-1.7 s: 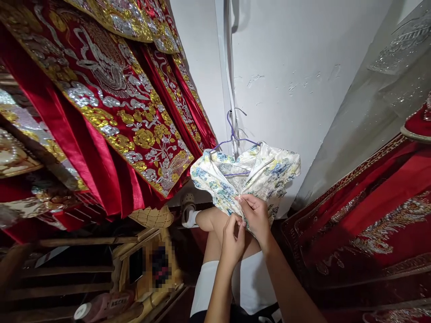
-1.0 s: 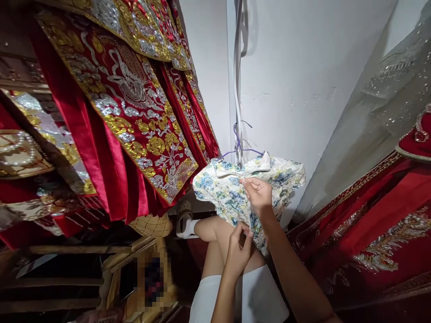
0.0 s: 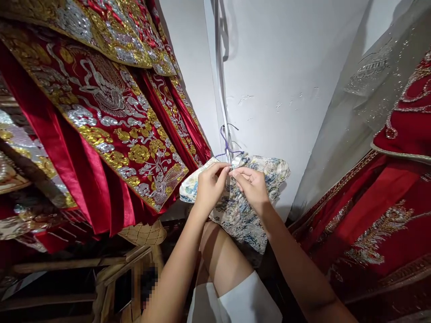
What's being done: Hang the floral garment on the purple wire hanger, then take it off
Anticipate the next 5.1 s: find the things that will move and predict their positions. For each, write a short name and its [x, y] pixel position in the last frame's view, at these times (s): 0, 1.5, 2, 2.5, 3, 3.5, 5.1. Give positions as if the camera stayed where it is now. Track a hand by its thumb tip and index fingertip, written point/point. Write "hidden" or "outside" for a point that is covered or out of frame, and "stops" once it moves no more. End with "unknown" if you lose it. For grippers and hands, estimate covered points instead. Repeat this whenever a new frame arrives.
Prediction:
white floral garment: [239, 197] [237, 204] [246, 221] [243, 234] [240, 201] [225, 200] [254, 201]
right hand: [232, 172]/[231, 177] [254, 225]/[257, 237] unknown

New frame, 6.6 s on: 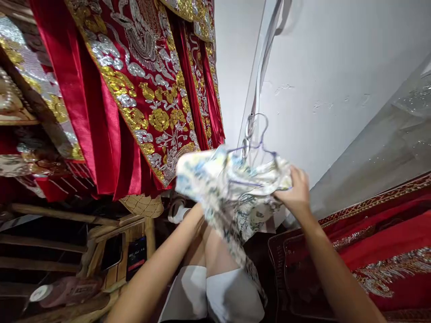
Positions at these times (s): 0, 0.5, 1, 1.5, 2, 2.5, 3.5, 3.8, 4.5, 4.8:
white floral garment: [232, 193] [235, 188] [237, 189] [241, 192] [250, 186] [247, 190] [250, 181] [236, 180] [266, 231] [264, 229]
purple wire hanger: [255, 160] [247, 151] [253, 149] stops
right hand: [273, 185]/[282, 163] [265, 183]/[276, 159] [237, 224]/[242, 224] [255, 222]/[255, 225] [251, 229]/[251, 234] [268, 167]/[272, 176] [240, 193]/[246, 199] [246, 211]/[248, 220] [267, 208]/[255, 213] [259, 191]/[254, 205]

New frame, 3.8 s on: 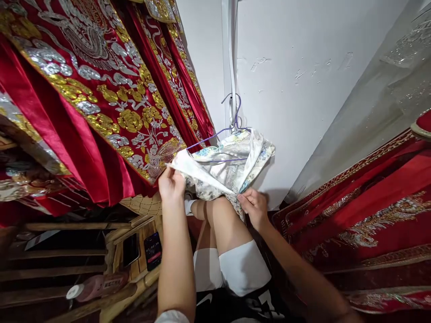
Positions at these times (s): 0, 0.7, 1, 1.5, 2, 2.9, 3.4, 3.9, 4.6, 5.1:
white floral garment: [226, 169] [257, 211] [254, 210] [251, 195] [222, 182] [246, 185] [257, 183] [248, 178] [237, 214] [226, 180]
purple wire hanger: [228, 142] [228, 142] [228, 142] [228, 142] [228, 142] [245, 139] [237, 131] [240, 131] [220, 155] [231, 146]
right hand: [239, 196]/[243, 204] [258, 190]/[248, 196] [248, 176]/[245, 189] [260, 163]/[259, 156] [254, 163]/[247, 158] [287, 166]/[288, 145] unknown

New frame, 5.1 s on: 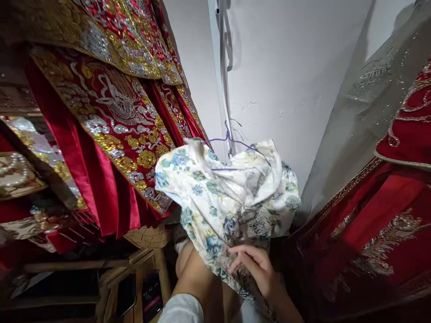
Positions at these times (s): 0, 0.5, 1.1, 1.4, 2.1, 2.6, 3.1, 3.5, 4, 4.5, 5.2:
white floral garment: [228, 205] [223, 212] [235, 203] [235, 206] [242, 202] [237, 199] [236, 199] [233, 194] [246, 218] [248, 239] [230, 216]
right hand: [239, 252]/[229, 257] [243, 230]/[241, 247] [241, 231]/[244, 245] [252, 229]/[256, 243] [234, 209]/[235, 219] [233, 168]/[235, 177] [235, 181]/[240, 190] [240, 213]/[244, 223] [245, 224]/[243, 235] [236, 225]/[234, 221] [249, 185]/[242, 182]

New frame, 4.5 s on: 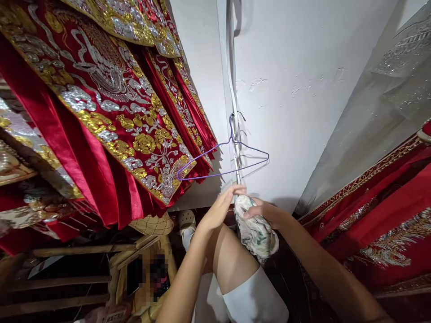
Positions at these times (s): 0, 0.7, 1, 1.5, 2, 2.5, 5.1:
white floral garment: [256, 229] [235, 204] [242, 202] [253, 196] [251, 194] [248, 193] [239, 187]
purple wire hanger: [228, 156] [228, 156] [254, 150] [249, 149] [242, 147] [237, 145] [242, 150]
left hand: [236, 195]/[246, 197] [199, 208]/[198, 210] [209, 188]/[206, 189] [210, 164]/[220, 161] unknown
right hand: [243, 214]/[241, 209] [254, 173]/[247, 170] [272, 178]/[270, 179] [286, 172]/[293, 146] unknown

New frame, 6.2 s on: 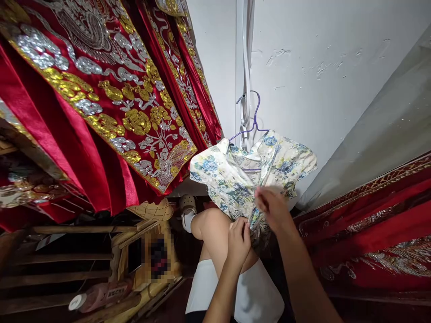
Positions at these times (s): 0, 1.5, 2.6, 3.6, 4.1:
white floral garment: [251, 178] [249, 178] [272, 230] [258, 200] [248, 196]
left hand: [248, 223]/[252, 230] [191, 189]/[193, 189] unknown
right hand: [253, 185]/[255, 198] [259, 203]/[260, 220] [275, 225]/[271, 212] [256, 157]/[257, 157] [279, 168]/[282, 173]

